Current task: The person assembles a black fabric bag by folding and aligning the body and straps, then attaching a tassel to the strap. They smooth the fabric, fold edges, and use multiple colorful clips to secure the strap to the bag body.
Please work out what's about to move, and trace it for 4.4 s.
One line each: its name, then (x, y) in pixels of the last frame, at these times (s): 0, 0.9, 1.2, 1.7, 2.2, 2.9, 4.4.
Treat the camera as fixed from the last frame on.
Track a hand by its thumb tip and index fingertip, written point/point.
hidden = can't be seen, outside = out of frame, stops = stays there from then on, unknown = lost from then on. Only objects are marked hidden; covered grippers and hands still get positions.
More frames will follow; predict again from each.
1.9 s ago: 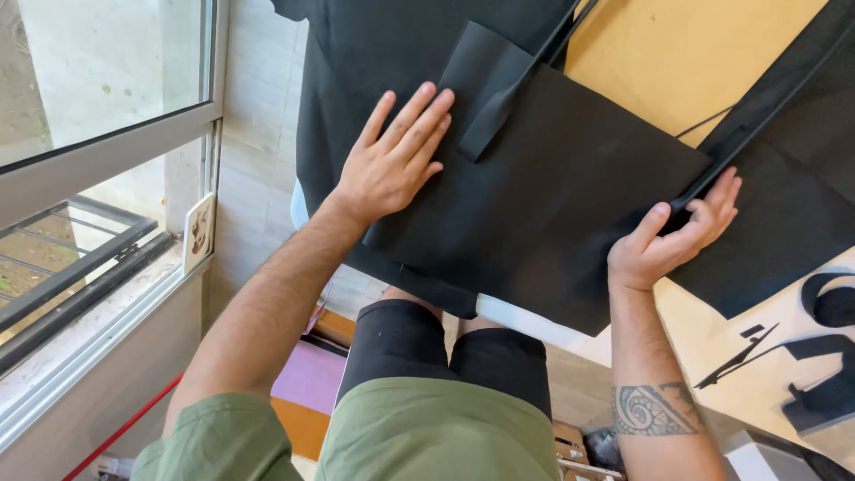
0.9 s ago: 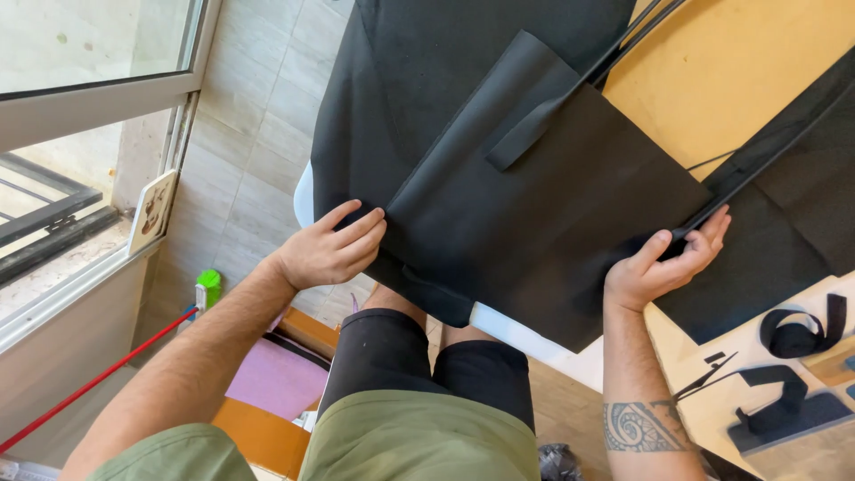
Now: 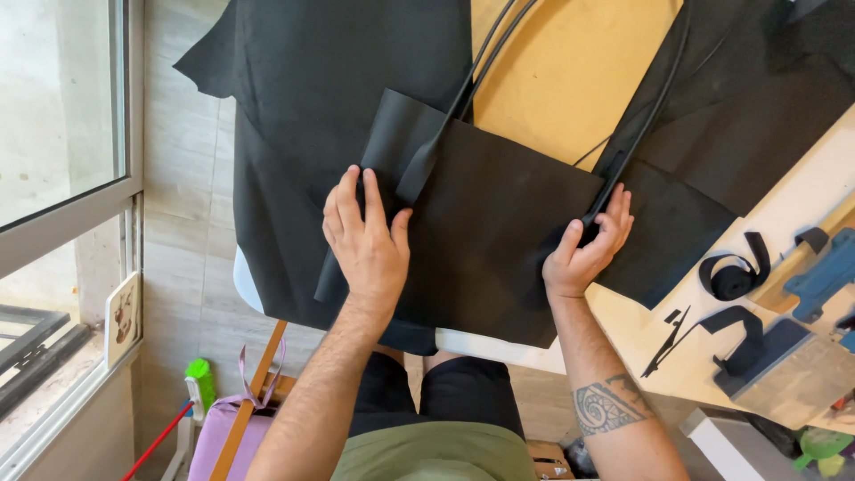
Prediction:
plain black leather panel: (468, 220) (487, 224) (479, 220) (481, 223) (504, 234) (490, 228) (474, 248)
long loose black leather strap: (681, 33) (716, 40) (720, 37) (725, 30) (724, 36) (711, 47) outside
left hand: (407, 202)/(369, 170) (387, 168)/(384, 164) (386, 113)/(403, 115) (401, 119)/(412, 106) (445, 168)/(463, 159) (419, 133)/(435, 120) (365, 271)/(336, 244)
right hand: (579, 219)/(590, 222) (583, 218)/(594, 220) (583, 217)/(594, 220) (584, 217)/(594, 219) (584, 218)/(594, 220) (585, 218)/(594, 220) (653, 372)/(649, 374)

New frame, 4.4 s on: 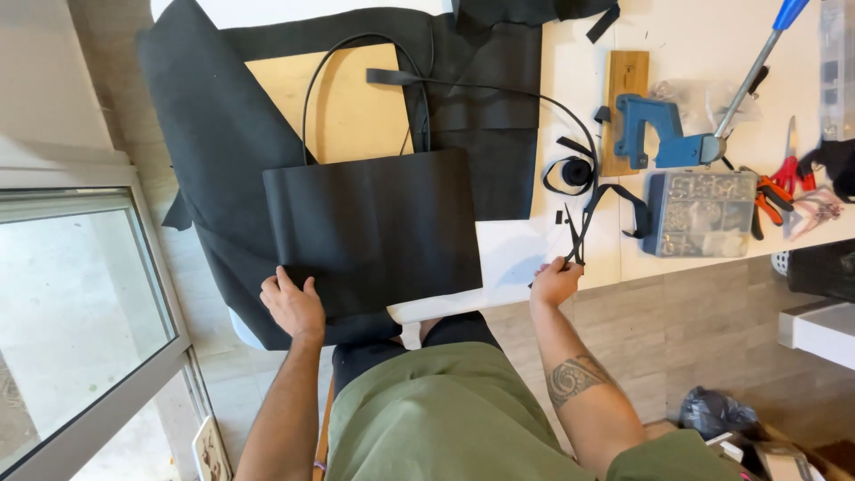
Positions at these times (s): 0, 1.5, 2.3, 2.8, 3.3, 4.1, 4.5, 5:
plain black leather panel: (374, 234) (525, 262) (646, 242) (523, 222) (352, 241) (331, 248) stops
black leather bag panel with attached handle: hidden (335, 248) (368, 240) (158, 348) (201, 359) (278, 380) (335, 320) (361, 363)
long loose black leather strap: (550, 102) (564, 162) stops
black leather tassel with metal ring: hidden hidden (425, 230) (268, 281) (325, 256) (422, 212) (450, 120) (580, 214)
left hand: (310, 281)/(278, 268) (422, 316)/(424, 299) (325, 259)/(281, 254) (148, 395)/(121, 381) unknown
right hand: (559, 257)/(559, 261) (655, 271)/(646, 247) (728, 257)/(756, 230) (525, 237)/(542, 215) (436, 240)/(465, 217) (394, 248)/(357, 246) (481, 212)/(474, 194) (489, 255)/(471, 252)

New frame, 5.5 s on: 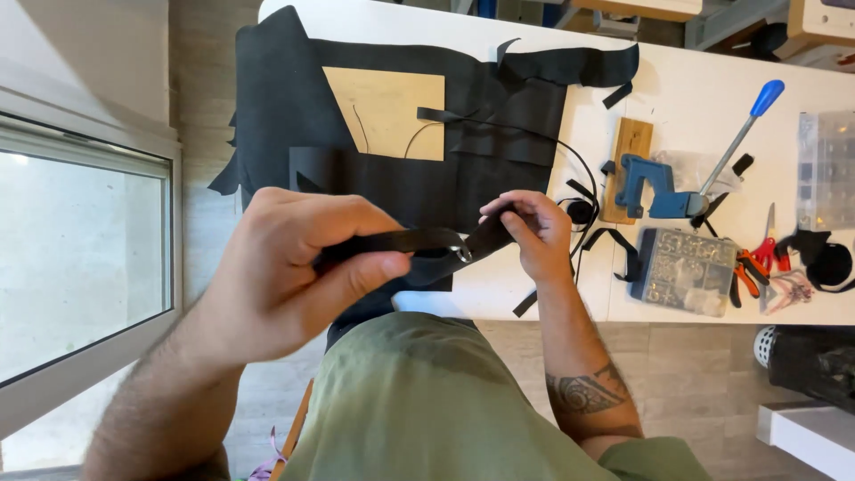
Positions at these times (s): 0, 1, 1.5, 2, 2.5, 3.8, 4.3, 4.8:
black leather bag panel with attached handle: (421, 261) (397, 252) (378, 254) (438, 228) (430, 262) (355, 236) (361, 222) (360, 224)
black leather tassel with metal ring: (441, 267) (457, 258) (474, 147) (525, 173) hidden (394, 250) (404, 231) (404, 231)
left hand: (405, 256)/(401, 257) (450, 332)/(373, 351) (426, 310)/(354, 326) (414, 196)/(350, 234) (449, 264)/(382, 285) unknown
right hand: (502, 210)/(497, 199) (476, 252)/(447, 277) (475, 207)/(465, 196) (498, 184)/(509, 159) (459, 225)/(453, 225) (433, 199)/(433, 200) (446, 222)/(450, 219) (444, 220)/(449, 217)

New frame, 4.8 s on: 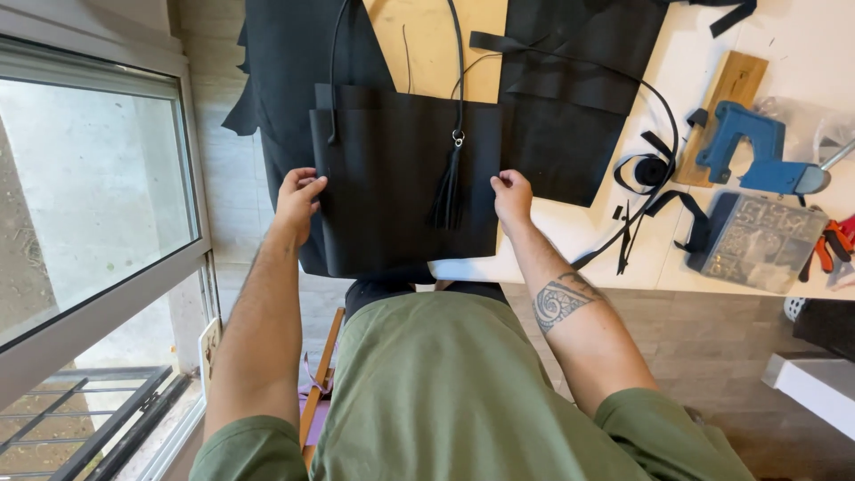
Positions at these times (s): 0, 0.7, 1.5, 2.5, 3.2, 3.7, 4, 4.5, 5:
black leather bag panel with attached handle: (405, 187) (393, 186) (396, 189) (413, 194) (415, 186) (420, 186) (423, 185) (426, 179) (413, 185)
black leather tassel with metal ring: (448, 187) (451, 190) (450, 193) (445, 194) (459, 192) (463, 194) stops
left hand: (326, 176)/(318, 172) (342, 206)/(339, 206) (313, 213)/(294, 202) (320, 213)/(316, 214) (325, 187)/(318, 187) (327, 183)/(323, 183) (328, 183)/(323, 181) (315, 209)/(309, 198) (340, 265)/(344, 268)
right hand: (493, 176)/(498, 173) (486, 184)/(494, 182) (493, 182)/(493, 185) (504, 191)/(511, 193) (512, 183)/(516, 187) (517, 183)/(519, 186) (521, 185)/(521, 187) (527, 179)/(528, 185) (529, 175)/(532, 181)

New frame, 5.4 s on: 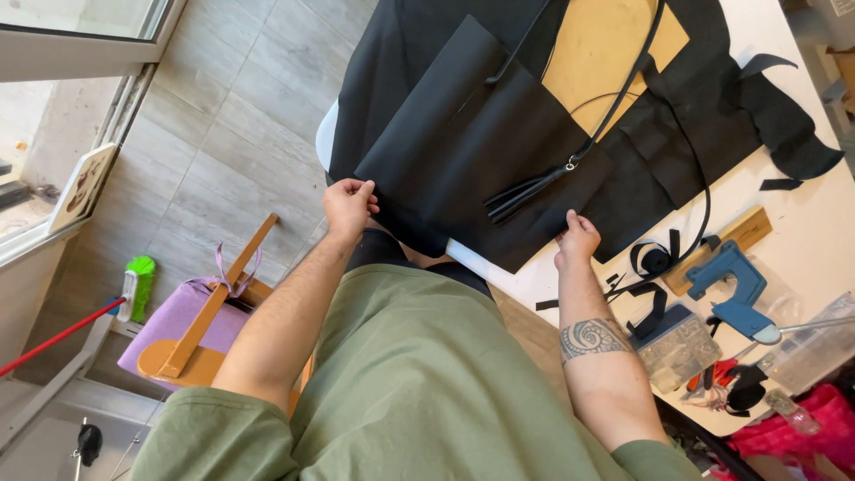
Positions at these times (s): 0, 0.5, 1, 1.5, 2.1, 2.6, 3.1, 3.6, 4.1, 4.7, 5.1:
black leather bag panel with attached handle: (481, 150) (480, 146) (483, 154) (485, 161) (467, 160) (465, 143) (466, 131) (463, 130) (465, 130) (497, 141) (501, 141)
black leather tassel with metal ring: (525, 194) (513, 187) (521, 193) (522, 192) (516, 191) (511, 189) (508, 185) (495, 181) (495, 180) (529, 189) (539, 184)
left hand: (370, 182)/(372, 186) (390, 128)/(387, 118) (464, 34)/(481, 17) (465, 24)/(465, 20) (461, 23)/(461, 14) (451, 9)/(452, 7) (451, 4)/(452, 1) outside (443, 1)/outside (442, 105)/(459, 77) (507, 238)/(547, 223)
right hand: (570, 208)/(570, 214) (564, 206)/(565, 211) (567, 211)/(565, 215) (567, 212)/(564, 216) (563, 212)/(564, 217) (576, 210)/(573, 216) (583, 209)/(577, 216) (567, 215)/(581, 228) (563, 223)/(576, 226) (542, 260)/(554, 258) (509, 282)/(510, 281)

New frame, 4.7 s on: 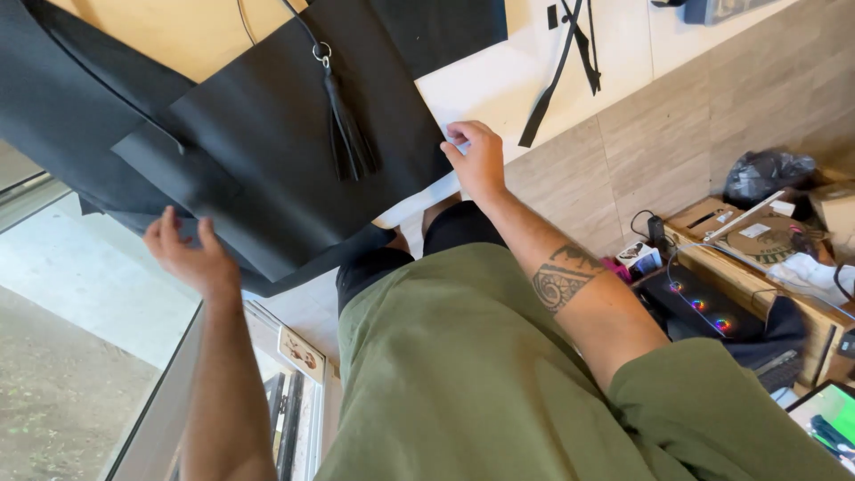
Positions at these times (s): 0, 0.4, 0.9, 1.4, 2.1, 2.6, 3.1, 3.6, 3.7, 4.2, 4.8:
left hand: (204, 218)/(169, 205) (380, 192)/(371, 150) (401, 174)/(422, 116) (407, 163)/(440, 133) (425, 146)/(447, 134) (385, 223)/(388, 207) (280, 234)/(235, 236) (256, 205)/(192, 188) (249, 193)/(176, 174) (230, 163)/(147, 148) (313, 310)/(279, 299)
right hand: (442, 144)/(447, 129) (460, 181)/(462, 178) (440, 172)/(441, 177) (451, 165)/(451, 171) (452, 160)/(452, 168) (448, 162)/(443, 146) (446, 166)/(427, 138) (427, 172)/(405, 138) (423, 171)/(403, 137) (420, 170)/(402, 135) (429, 157)/(414, 132)

